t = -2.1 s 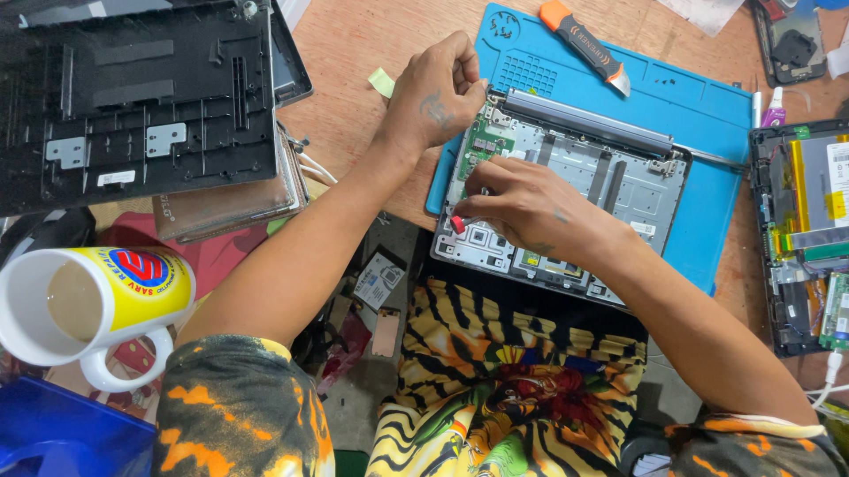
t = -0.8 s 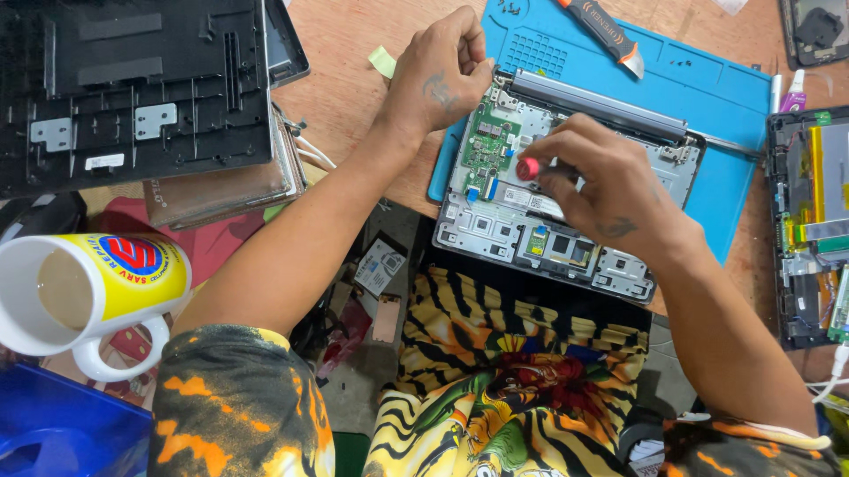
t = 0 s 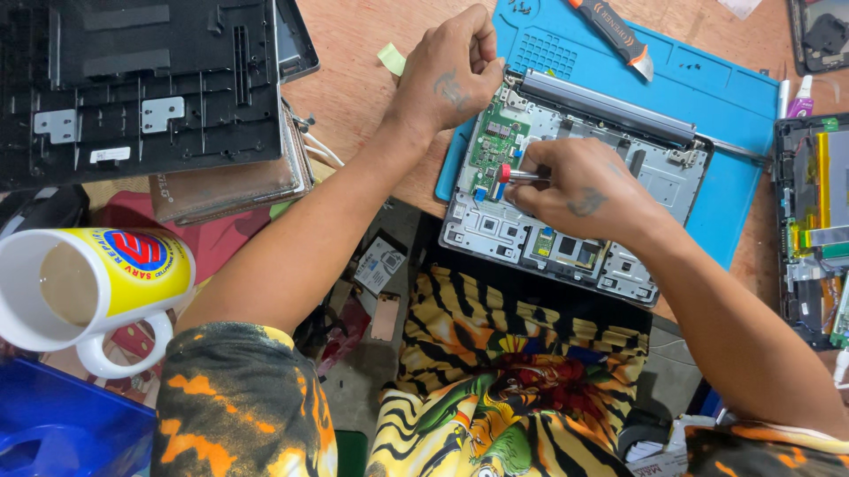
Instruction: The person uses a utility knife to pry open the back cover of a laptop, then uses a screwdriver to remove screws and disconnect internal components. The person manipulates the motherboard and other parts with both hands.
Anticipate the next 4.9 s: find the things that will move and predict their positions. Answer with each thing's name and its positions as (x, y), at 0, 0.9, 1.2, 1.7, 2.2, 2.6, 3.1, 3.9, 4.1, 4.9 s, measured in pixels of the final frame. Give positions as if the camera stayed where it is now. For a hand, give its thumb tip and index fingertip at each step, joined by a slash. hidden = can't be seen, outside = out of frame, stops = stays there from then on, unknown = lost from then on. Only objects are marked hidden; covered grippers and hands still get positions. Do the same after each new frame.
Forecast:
red-capped precision screwdriver: (523, 176) (524, 164) (526, 161) (530, 158) (528, 186) (524, 183) (516, 191) (521, 194) (534, 198) (538, 200)
left hand: (499, 62)/(483, 57) (500, 62)/(484, 59) (499, 58)/(486, 59) (494, 51)/(478, 43) (483, 50)/(471, 42) (482, 54)/(470, 48) (481, 49)/(470, 45) (479, 50)/(466, 42) (478, 48)/(466, 40) (472, 47)/(462, 38)
right hand: (510, 194)/(539, 191) (510, 192)/(535, 185) (508, 189)/(537, 185) (504, 193)/(541, 176) (496, 201)/(503, 170) (494, 200)/(509, 170) (501, 207)/(500, 173) (512, 205)/(499, 166) (519, 210)/(510, 167) (529, 211)/(517, 173)

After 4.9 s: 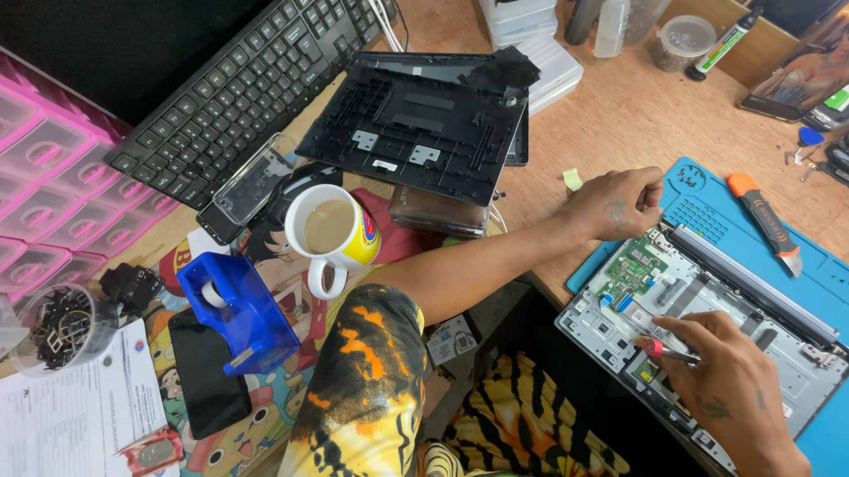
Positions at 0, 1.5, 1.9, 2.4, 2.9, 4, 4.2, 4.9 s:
red-capped precision screwdriver: (671, 354) (678, 353) (744, 378) (683, 353) (678, 350) (836, 413) (841, 422) (674, 338)
left hand: (654, 212)/(648, 204) (661, 216)/(653, 209) (669, 223)/(657, 214) (669, 222)/(657, 215) (672, 225)/(659, 217) (668, 228)/(661, 220) (670, 224)/(663, 220) (675, 265)/(668, 254)
right hand: (658, 360)/(659, 321) (659, 349)/(671, 315) (716, 350)/(730, 340) (661, 353)/(669, 321) (657, 354)/(664, 324) (801, 397)/(808, 392) (806, 402)/(810, 398) (658, 338)/(667, 318)

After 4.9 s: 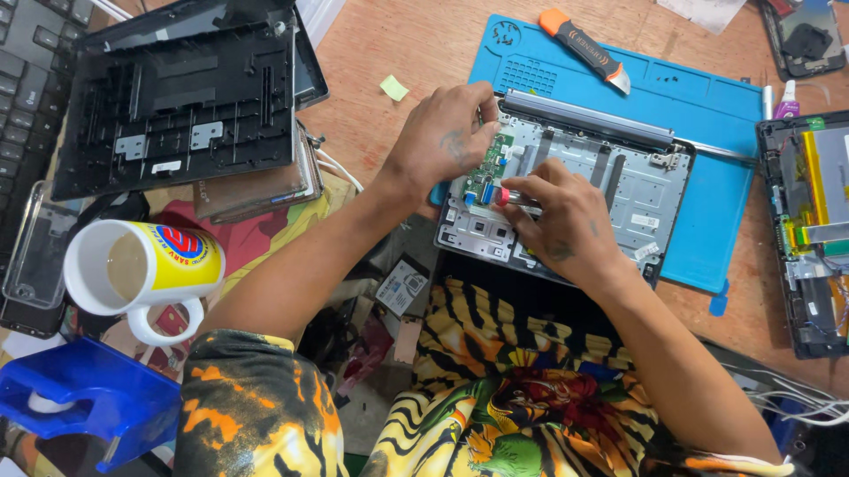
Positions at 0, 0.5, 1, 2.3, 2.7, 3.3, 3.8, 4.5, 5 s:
red-capped precision screwdriver: (519, 200) (513, 206) (519, 219) (501, 178) (505, 177) (514, 181) (516, 185) (525, 181) (524, 182)

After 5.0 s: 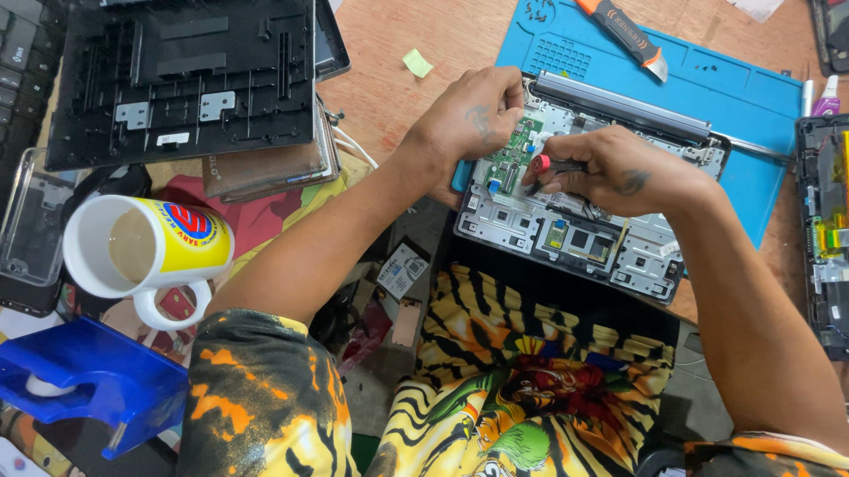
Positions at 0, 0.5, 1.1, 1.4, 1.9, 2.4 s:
red-capped precision screwdriver: (558, 166) (567, 165) (604, 217) (598, 237) outside (820, 277)
flat silver ribbon cable: (557, 199) (560, 199) (560, 205) (564, 204) (584, 203) (572, 202)
left hand: (515, 111)/(509, 110) (516, 109)/(511, 109) (523, 111)/(517, 108) (558, 183)/(550, 177) (562, 168)/(570, 177) (563, 151)/(561, 158)
right hand: (545, 188)/(531, 176) (556, 194)/(527, 177) (588, 224)/(569, 214) (598, 234)/(575, 221) (828, 243)/(803, 240) outside/(783, 257)

